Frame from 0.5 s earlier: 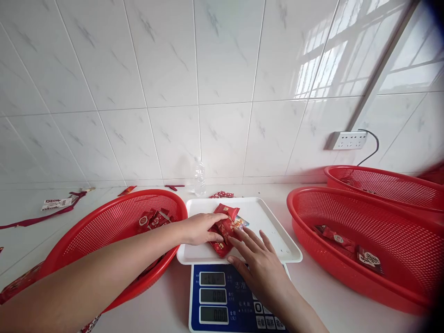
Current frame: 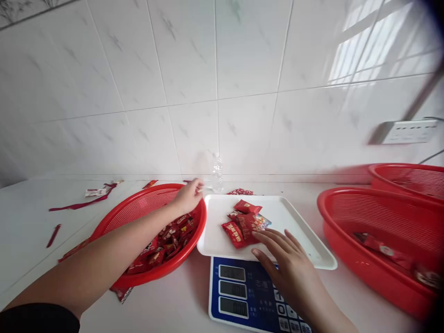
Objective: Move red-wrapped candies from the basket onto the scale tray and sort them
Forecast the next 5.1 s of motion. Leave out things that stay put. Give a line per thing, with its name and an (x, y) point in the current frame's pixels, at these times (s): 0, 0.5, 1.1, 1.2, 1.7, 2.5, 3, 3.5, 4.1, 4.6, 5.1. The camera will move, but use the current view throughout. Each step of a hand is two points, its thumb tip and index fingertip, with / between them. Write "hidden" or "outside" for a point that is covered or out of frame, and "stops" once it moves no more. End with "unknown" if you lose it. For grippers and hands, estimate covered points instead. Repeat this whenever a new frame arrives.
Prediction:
square crimson candy packet: (250, 225) (250, 225) (250, 225) (250, 225) (250, 225) (250, 225) (250, 225) (250, 225) (250, 225) (250, 225) (256, 238)
small red and gold candy: hidden hidden hidden (175, 222) (186, 196) (214, 206) (234, 213) (234, 213) (234, 213) (231, 212) (228, 211)
right hand: (254, 249)/(251, 234) (252, 252)/(249, 238) (253, 253)/(249, 238) (252, 253)/(248, 238) (254, 250)/(249, 238) (263, 242)/(253, 235) (268, 241)/(259, 240) (268, 240)/(258, 238) (265, 243)/(255, 240) (253, 238)/(246, 219) (255, 249)/(247, 237)

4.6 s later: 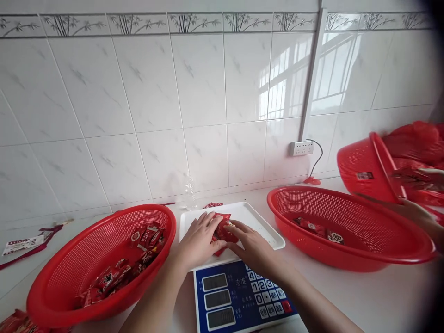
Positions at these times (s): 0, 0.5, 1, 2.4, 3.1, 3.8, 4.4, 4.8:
pale blue and pink snack packet: hidden hidden hidden (203, 211) (201, 211) (214, 208) (203, 201) (196, 201)
bright red candy packet with gold emblem: (223, 218) (223, 218) (223, 218) (223, 218) (221, 219) (222, 224) (209, 214) (187, 204)
red candy packet with gold lettering: (215, 246) (216, 248) (212, 244) (206, 236) stops
square crimson candy packet: (225, 233) (231, 242) (234, 243) stops
left hand: (225, 241)/(222, 218) (220, 249)/(217, 225) (214, 245)/(215, 223) (205, 206)/(205, 203) (199, 209)/(205, 204) (217, 215)/(223, 220) (203, 208)/(209, 206) (182, 199)/(188, 198)
right hand: (228, 241)/(221, 227) (231, 249)/(223, 243) (227, 223)/(228, 218) (223, 213)/(221, 212) (229, 225)/(217, 228) (221, 207)/(224, 209) (214, 220)/(213, 214) (223, 236)/(219, 222)

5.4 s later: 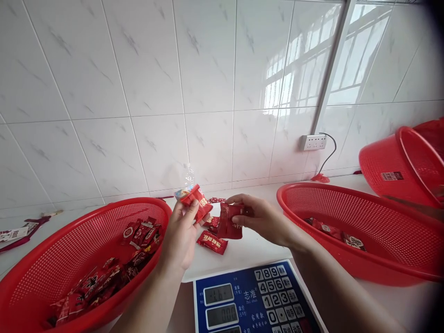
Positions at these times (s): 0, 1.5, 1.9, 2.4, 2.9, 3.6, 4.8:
pale blue and pink snack packet: (183, 193) (180, 191) (181, 191) (185, 191) (181, 192) hidden (216, 196)
bright red candy packet with gold emblem: (198, 203) (182, 200) (183, 200) (186, 200) hidden hidden hidden
dark red candy packet with white label: (214, 225) hidden (234, 230) (237, 228) (241, 225) (235, 236) (234, 252)
red candy packet with gold lettering: (212, 242) (217, 228) (216, 226) (217, 229) (223, 209) (223, 219) (237, 220)
square crimson candy packet: (230, 221) (199, 200) (200, 200) (203, 202) (198, 200) (206, 209) (214, 209)
left hand: (201, 197)/(198, 198) (204, 199)/(197, 193) (206, 198)/(199, 193) (209, 200)/(201, 195) (204, 200)/(198, 193) (219, 210)/(216, 200) (221, 212)/(220, 197)
right hand: (234, 217)/(224, 206) (233, 242)/(211, 224) (239, 224)/(221, 214) (221, 237)/(209, 232) (237, 207)/(225, 206) (230, 212)/(217, 209) (222, 226)/(214, 206)

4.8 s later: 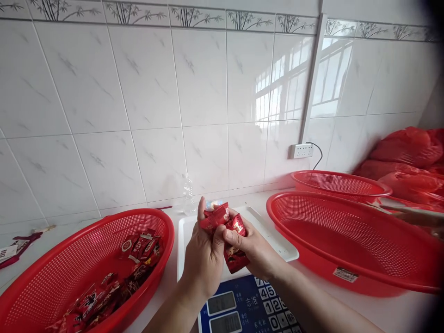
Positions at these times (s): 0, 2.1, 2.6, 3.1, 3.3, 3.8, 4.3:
long red candy packet with white markings: hidden hidden hidden (83, 321) (90, 301) (147, 244) (233, 256)
square red candy with gold print: hidden hidden (110, 296) (112, 284) (111, 261) (150, 210) (246, 236)
left hand: (221, 220)/(219, 205) (109, 303)/(116, 286) (119, 307)/(119, 274) (121, 301)/(125, 281) (124, 275)/(121, 261) (167, 208)/(155, 211) (231, 223)/(223, 219)

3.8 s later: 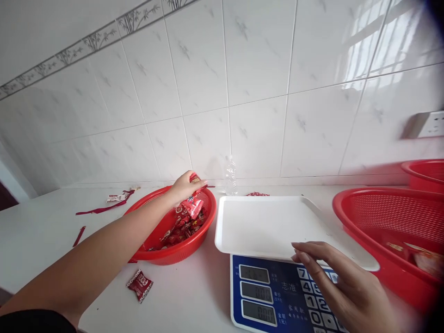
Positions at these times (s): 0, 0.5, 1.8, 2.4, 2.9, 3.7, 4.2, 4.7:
long red candy packet with white markings: (193, 205) (274, 237) stops
square red candy with gold print: (195, 179) (293, 223) stops
red and white wrapped candies: hidden hidden (175, 234) (178, 225) (190, 208) (273, 219) (281, 222) (275, 219)
left hand: (209, 182)/(199, 183) (274, 206)/(265, 202) (172, 257)/(180, 234) (181, 229)/(181, 223) (207, 207)/(202, 203) (297, 227)/(289, 214) (306, 231)/(297, 224) (272, 207)/(262, 206)
right hand: (302, 255)/(293, 252) (310, 245)/(298, 240) (303, 256)/(296, 248) (300, 254)/(294, 249) (305, 249)/(295, 246) (321, 240)/(307, 236) (327, 236)/(314, 232) (301, 236)/(291, 222)

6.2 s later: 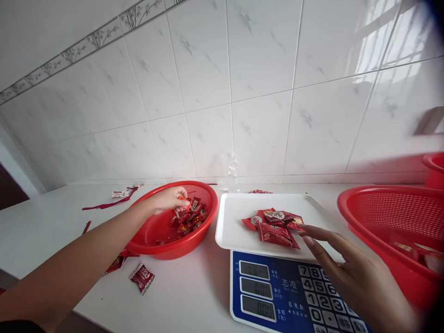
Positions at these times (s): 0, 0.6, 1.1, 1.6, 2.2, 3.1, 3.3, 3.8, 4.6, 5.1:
long red candy packet with white markings: (277, 236) (277, 236) (277, 236) (277, 236) (277, 236) (277, 236) (277, 236) (277, 236) (277, 236) (261, 230)
small red wrapped candy: (182, 197) (261, 205) hidden hidden hidden hidden hidden hidden hidden hidden
small red wrapped candy: hidden hidden hidden hidden hidden (191, 198) (227, 198) hidden hidden hidden
left hand: (191, 206)/(188, 202) (282, 208)/(274, 199) (308, 235)/(296, 214) (266, 199)/(260, 201) (164, 248)/(173, 242) (201, 205)/(197, 197) (237, 204)/(237, 196) (307, 234)/(290, 210) (236, 265)/(238, 238) (221, 247)/(224, 227)
right hand: (303, 240)/(296, 231) (313, 232)/(303, 227) (323, 230)/(311, 225) (324, 229)/(312, 225) (316, 234)/(308, 231) (315, 234)/(305, 230) (316, 233)/(305, 229) (317, 233)/(305, 228) (314, 229)/(303, 225) (251, 220)/(244, 214)

